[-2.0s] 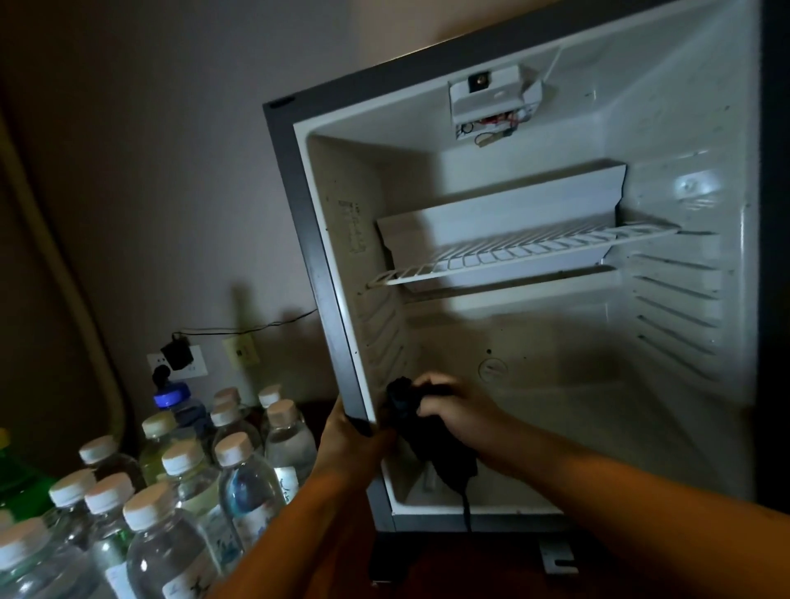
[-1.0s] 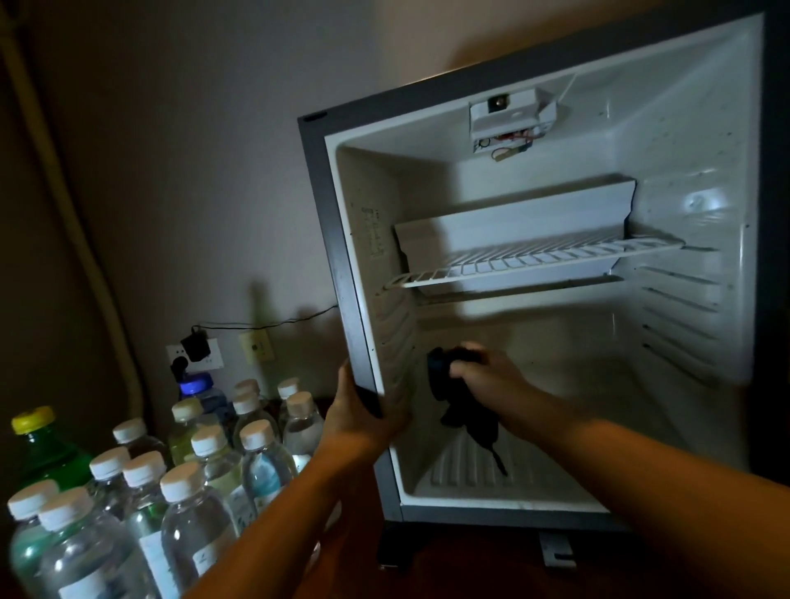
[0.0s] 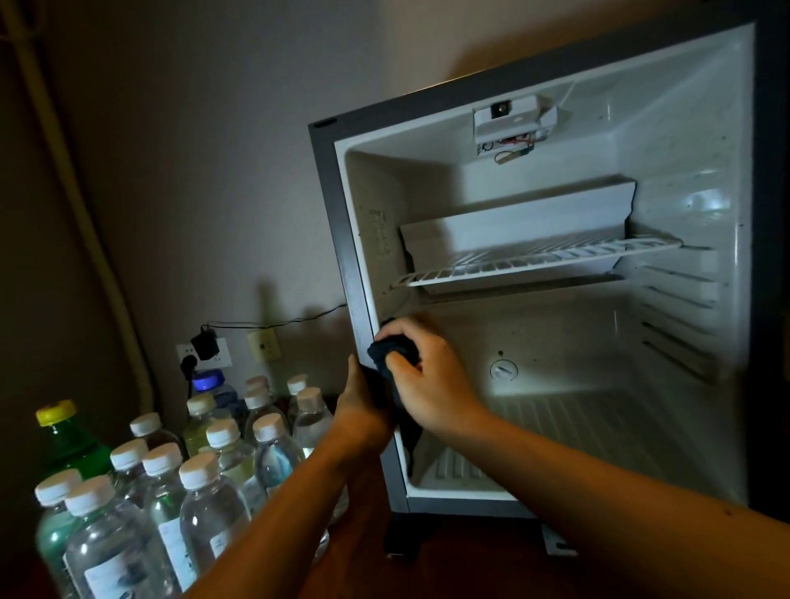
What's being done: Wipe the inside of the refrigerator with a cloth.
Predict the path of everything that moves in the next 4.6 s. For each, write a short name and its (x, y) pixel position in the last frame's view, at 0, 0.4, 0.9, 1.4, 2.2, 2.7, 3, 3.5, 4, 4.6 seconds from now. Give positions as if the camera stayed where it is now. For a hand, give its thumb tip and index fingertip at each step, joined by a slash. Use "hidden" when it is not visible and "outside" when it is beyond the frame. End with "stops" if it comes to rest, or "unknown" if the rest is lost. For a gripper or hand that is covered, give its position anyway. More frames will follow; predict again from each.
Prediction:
dark cloth: (393, 361) (446, 393) (421, 363) (406, 343) (395, 312) (449, 366) (446, 353) (464, 355) (445, 344) (446, 338)
left hand: (404, 394)/(373, 349) (411, 391)/(387, 361) (398, 376)/(384, 337) (395, 399)/(394, 359) (394, 357)/(376, 332) (431, 359)/(387, 310) (456, 376)/(438, 309) (467, 369)/(445, 288) (447, 351)/(435, 319) (442, 367)/(452, 317)
right hand: (391, 353)/(375, 341) (448, 351)/(440, 362) (421, 330)/(419, 323) (403, 345)/(393, 318) (396, 285)/(383, 269) (448, 328)/(439, 329) (435, 317)/(420, 329) (476, 281)/(447, 298) (451, 355)/(439, 335) (477, 253)/(462, 269)

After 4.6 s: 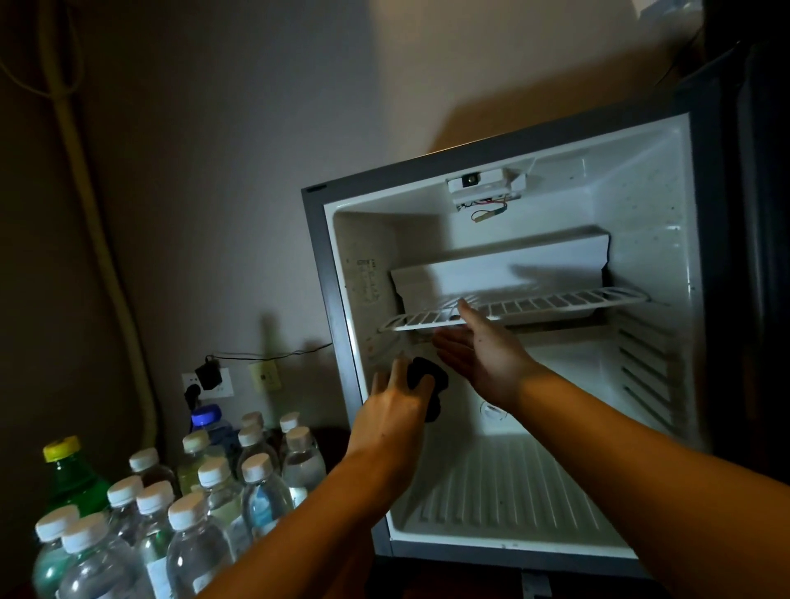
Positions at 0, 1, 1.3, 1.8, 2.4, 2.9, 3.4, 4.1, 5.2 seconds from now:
dark cloth: (427, 383) (415, 311) (407, 423) (416, 406) (429, 412) (412, 306) (411, 282) (385, 288) (379, 261)
white wire shelf: (509, 308) (505, 286) (507, 302) (509, 309) (515, 306) stops
left hand: (423, 412)/(433, 363) (404, 329)/(398, 315) (393, 354)/(383, 337) (399, 357)/(381, 332) (408, 327)/(383, 314) (432, 324)/(390, 282) (429, 317)/(381, 238) (364, 325)/(342, 309) (373, 326)/(345, 302)
right hand: (457, 303)/(445, 315) (461, 277)/(452, 287) (461, 297)/(444, 313) (460, 310)/(450, 327) (425, 343)/(399, 397) (436, 288)/(402, 293) (404, 277)/(422, 266) (390, 273)/(409, 263) (383, 256)/(390, 247)

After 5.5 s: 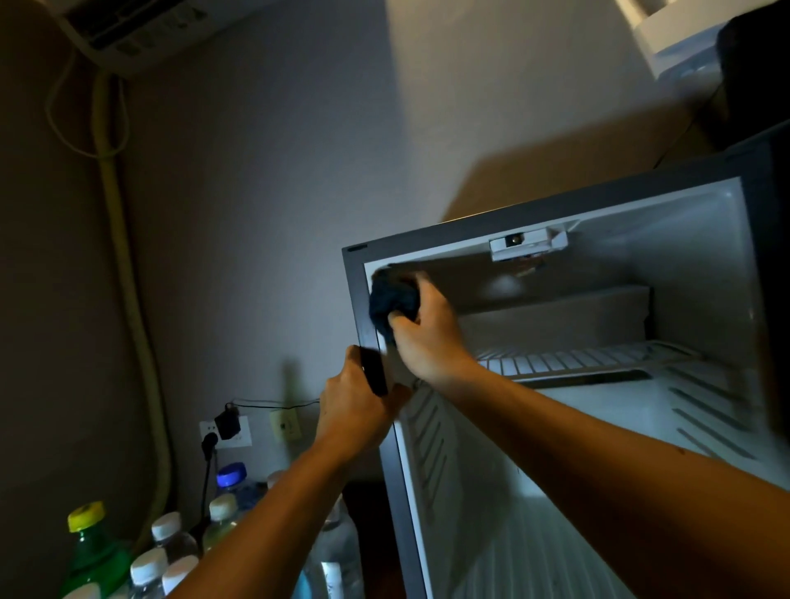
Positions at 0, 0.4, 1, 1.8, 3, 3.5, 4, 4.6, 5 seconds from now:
dark cloth: (393, 300) (430, 382) (520, 448) (565, 574) (517, 489) (513, 501) (479, 440) (522, 442) (506, 447)
left hand: (409, 381)/(379, 356) (407, 419)/(382, 387) (500, 442)/(491, 417) (573, 575)/(570, 578) (515, 508)/(488, 470) (495, 496)/(457, 472) (510, 491)/(470, 459) (557, 490)/(506, 449) (537, 490)/(496, 452)
right hand: (394, 309)/(395, 278) (442, 369)/(424, 353) (530, 433)/(511, 433) (580, 581)/(572, 573) (521, 477)/(531, 454) (523, 497)/(518, 485) (506, 470)/(473, 451) (556, 479)/(511, 441) (546, 477)/(506, 447)

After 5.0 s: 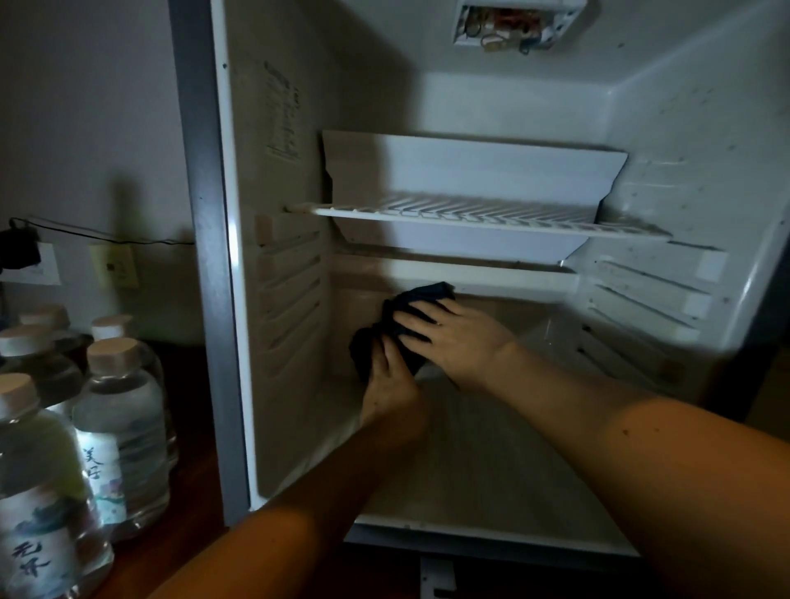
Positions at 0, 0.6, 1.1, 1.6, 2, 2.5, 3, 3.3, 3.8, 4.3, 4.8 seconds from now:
dark cloth: (395, 326) (491, 339) (511, 368) (505, 395) (503, 454) (528, 549) (507, 417) (513, 404) (526, 358) (575, 362) (608, 394)
left hand: (416, 375)/(382, 331) (521, 401)/(485, 340) (507, 414)/(514, 382) (480, 409)/(495, 391) (483, 457)/(510, 441) (505, 562)/(521, 520) (474, 388)/(492, 400) (513, 382)/(524, 383) (553, 391)/(558, 366) (594, 431)/(593, 380) (675, 453)/(627, 408)
right hand: (430, 362)/(395, 326) (515, 364)/(489, 337) (528, 391)/(514, 366) (516, 423)/(502, 372) (526, 478)/(515, 424) (573, 573)/(557, 505) (539, 418)/(550, 367) (538, 363)/(529, 354) (527, 355)/(545, 332) (580, 393)/(572, 346) (631, 433)/(593, 377)

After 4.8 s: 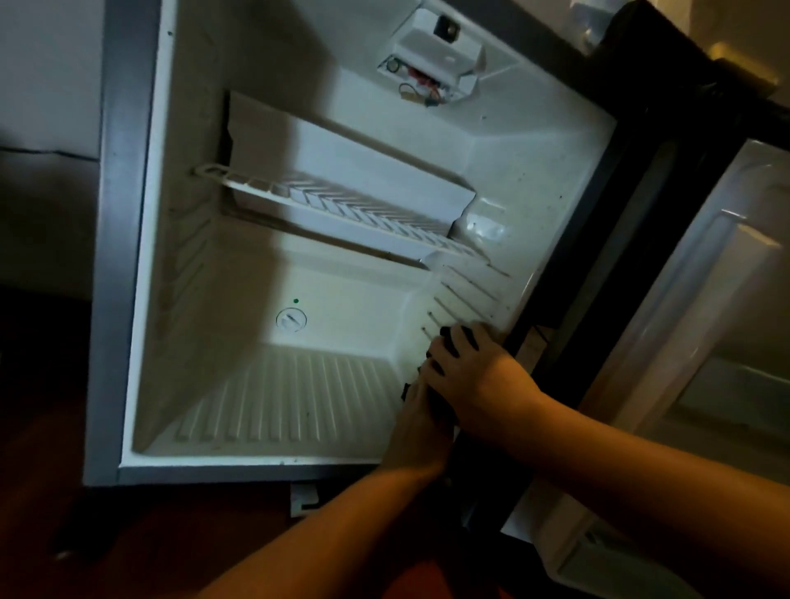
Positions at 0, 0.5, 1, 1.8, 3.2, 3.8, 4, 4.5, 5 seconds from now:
dark cloth: (438, 361) (420, 329) (394, 313) (429, 392) (421, 275) (465, 309) (475, 327) (458, 338) (479, 291)
left hand: (469, 397)/(447, 370) (441, 364)/(430, 350) (423, 343)/(398, 317) (456, 403)/(447, 401) (454, 311)/(429, 283) (470, 354)/(475, 339) (484, 373)/(484, 360) (459, 346)/(460, 328) (471, 335)/(494, 294)
right hand: (447, 386)/(431, 349) (416, 357)/(417, 329) (399, 336)/(389, 309) (441, 392)/(417, 363) (429, 318)/(414, 274) (470, 350)/(450, 313) (479, 363)/(456, 323) (470, 351)/(467, 292) (480, 287)/(495, 272)

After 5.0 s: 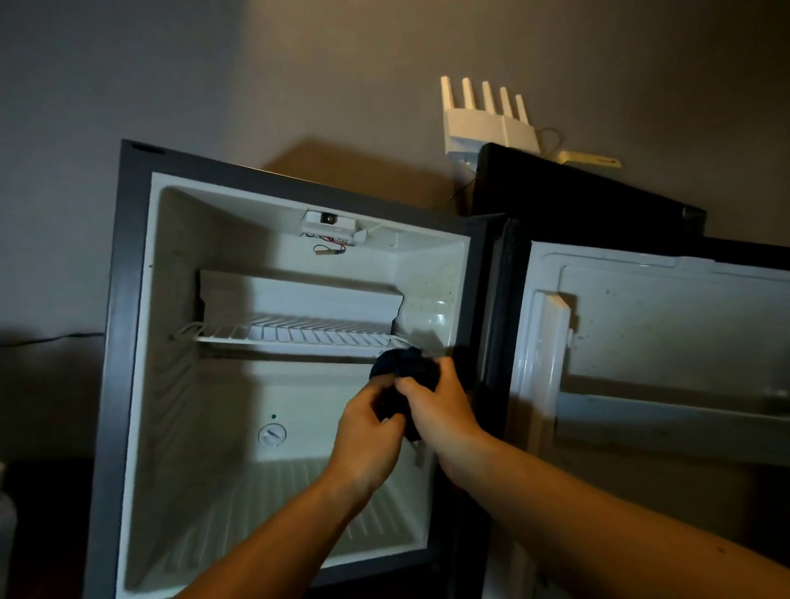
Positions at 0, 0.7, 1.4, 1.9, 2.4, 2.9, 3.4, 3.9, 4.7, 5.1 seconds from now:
dark cloth: (401, 378) (360, 428) (368, 393) (382, 329) (397, 330) (427, 344) (402, 292) (398, 290) (409, 299) (422, 284)
white wire shelf: (296, 335) (296, 337) (301, 321) (312, 302) (311, 306) (303, 323) (292, 335) stops
left hand: (402, 415)/(413, 378) (328, 359)/(332, 335) (345, 322)/(338, 325) (343, 295)/(337, 303) (346, 303)/(339, 310) (342, 328)/(336, 330) (340, 353)/(332, 341) (333, 363)/(335, 349) (326, 370)/(330, 351) (322, 380)/(330, 354)
right hand: (399, 375)/(412, 360) (364, 445)/(348, 412) (381, 416)/(368, 400) (384, 377)/(376, 360) (381, 357)/(377, 337) (413, 374)/(399, 350) (402, 324)/(385, 299) (394, 307)/(396, 293) (411, 317)/(401, 300) (435, 299)/(408, 282)

